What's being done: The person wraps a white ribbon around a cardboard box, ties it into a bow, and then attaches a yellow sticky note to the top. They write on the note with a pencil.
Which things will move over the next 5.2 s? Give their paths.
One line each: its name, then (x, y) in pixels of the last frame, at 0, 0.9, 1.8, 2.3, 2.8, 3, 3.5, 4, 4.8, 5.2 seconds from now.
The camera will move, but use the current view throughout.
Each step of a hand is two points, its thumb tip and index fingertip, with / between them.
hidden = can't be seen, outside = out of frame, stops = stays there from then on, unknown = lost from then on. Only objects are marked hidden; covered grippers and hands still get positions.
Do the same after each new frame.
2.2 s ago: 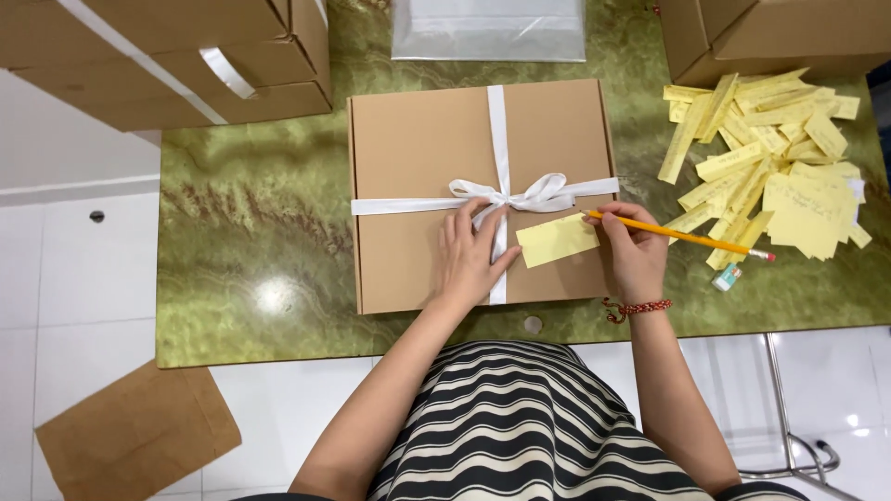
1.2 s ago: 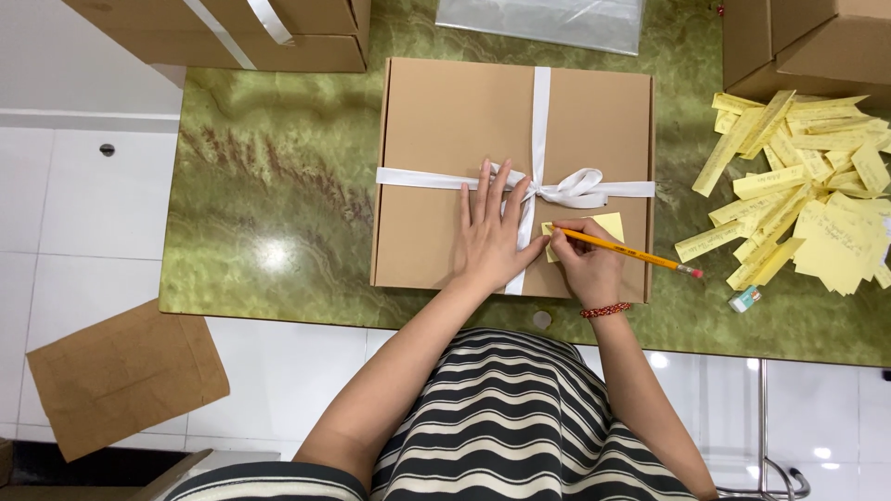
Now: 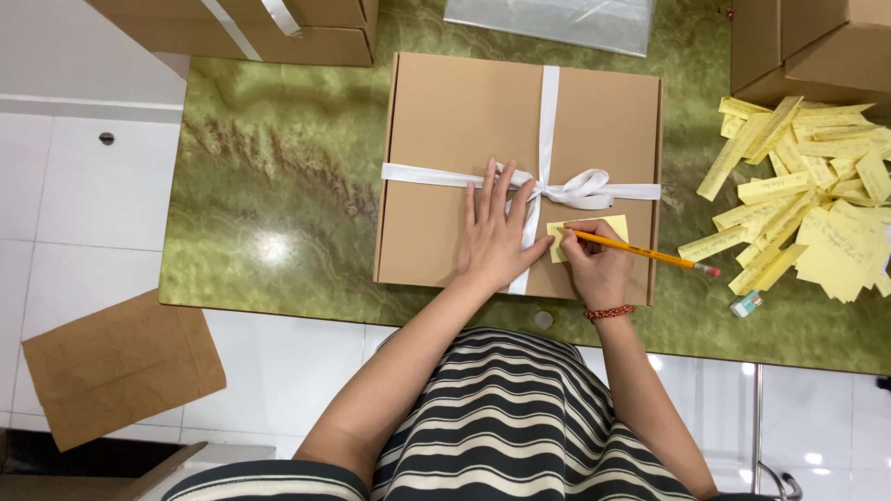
yellow pencil with pink eraser: (640, 250) (649, 249) (659, 248) (660, 248) (666, 251) (663, 251) (668, 248) stops
left hand: (551, 241)/(532, 182) (551, 240)/(532, 184) (551, 239)/(531, 184) (551, 239)/(531, 183) (551, 239)/(530, 183) (551, 238)/(531, 183) (550, 239)/(530, 185) (551, 239)/(531, 184) (551, 239)/(531, 184) (553, 241)/(563, 215)
right hand: (570, 232)/(567, 226) (577, 232)/(575, 227) (585, 230)/(584, 225) (588, 230)/(586, 226) (591, 231)/(591, 226) (589, 231)/(588, 226) (596, 229)/(594, 225) (597, 229)/(597, 225) (597, 229)/(598, 225) (601, 223)/(602, 218)

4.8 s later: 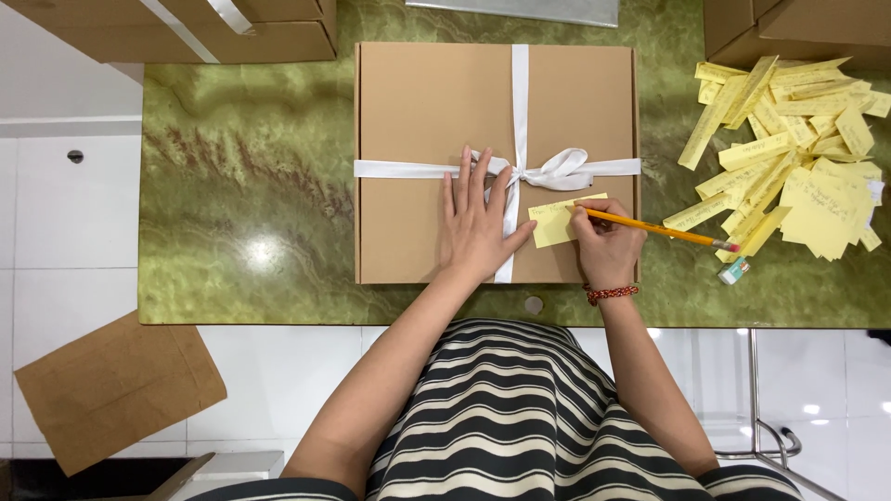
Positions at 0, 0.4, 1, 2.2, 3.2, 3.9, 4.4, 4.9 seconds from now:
yellow pencil with pink eraser: (653, 228) (654, 226) (660, 226) (671, 227) (677, 228) (683, 229) (631, 242) (617, 238)
left hand: (533, 224)/(508, 170) (535, 226)/(542, 199) (534, 227)/(533, 194) stops
right hand: (579, 210)/(580, 205) (583, 203)/(584, 198) (586, 208)/(587, 202) (597, 205)/(597, 200) (604, 204)/(605, 200) (610, 206)/(608, 199) (553, 215)/(556, 207) (550, 222)/(547, 215)

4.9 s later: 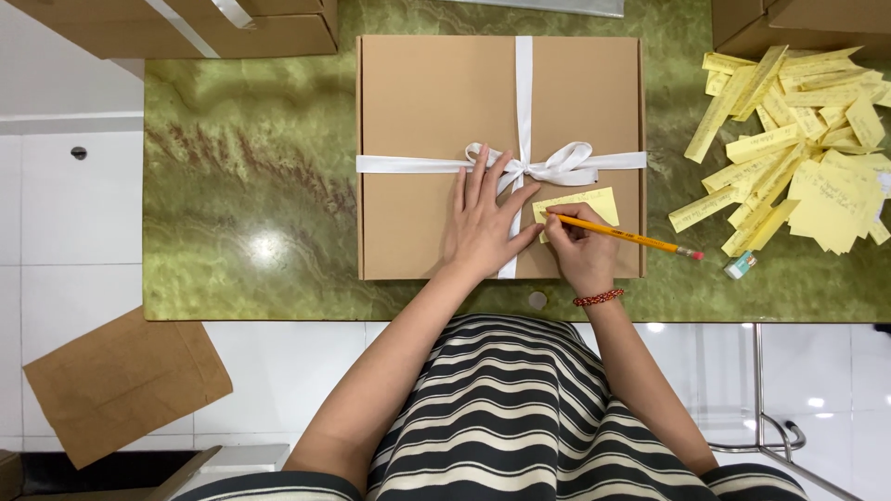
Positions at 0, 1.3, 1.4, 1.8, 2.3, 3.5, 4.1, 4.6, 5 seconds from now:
yellow pencil with pink eraser: (621, 234) (728, 232) (725, 233) (646, 237) (669, 228) (635, 225) (645, 221) stops
right hand: (553, 217)/(550, 211) (639, 206)/(637, 200) (634, 209)/(633, 203) (571, 207)/(575, 195) (586, 208)/(587, 203) (560, 214)/(559, 211) (567, 214)/(565, 210) (571, 214)/(569, 209) (576, 213)/(573, 210)

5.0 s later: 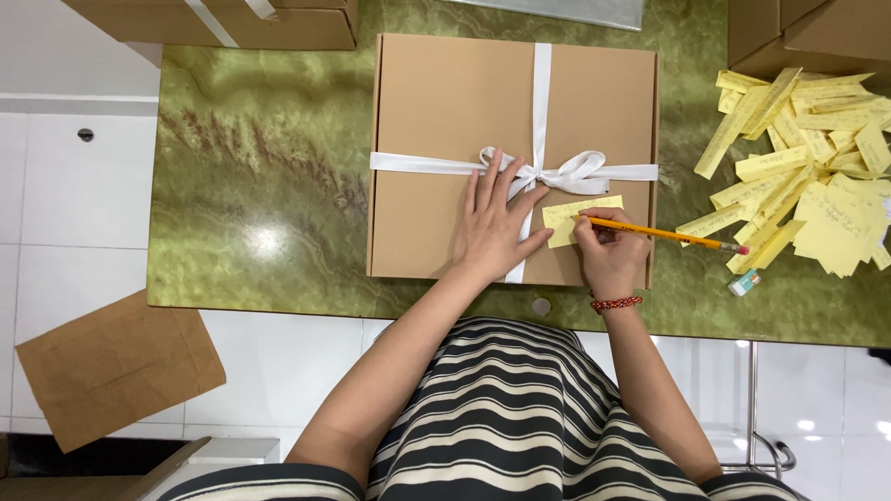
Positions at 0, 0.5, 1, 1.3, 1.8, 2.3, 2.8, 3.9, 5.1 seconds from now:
yellow pencil with pink eraser: (660, 232) (661, 232) (663, 235) (666, 234) (666, 236) (700, 257) (747, 263) (656, 240) (664, 241)
right hand: (586, 221)/(583, 217) (585, 221)/(583, 218) (590, 219)/(588, 216) (592, 220)/(590, 217) (593, 215)/(592, 211) (632, 208)/(635, 204) (676, 207)/(682, 200) (582, 221)/(583, 214) (591, 217)/(590, 209)

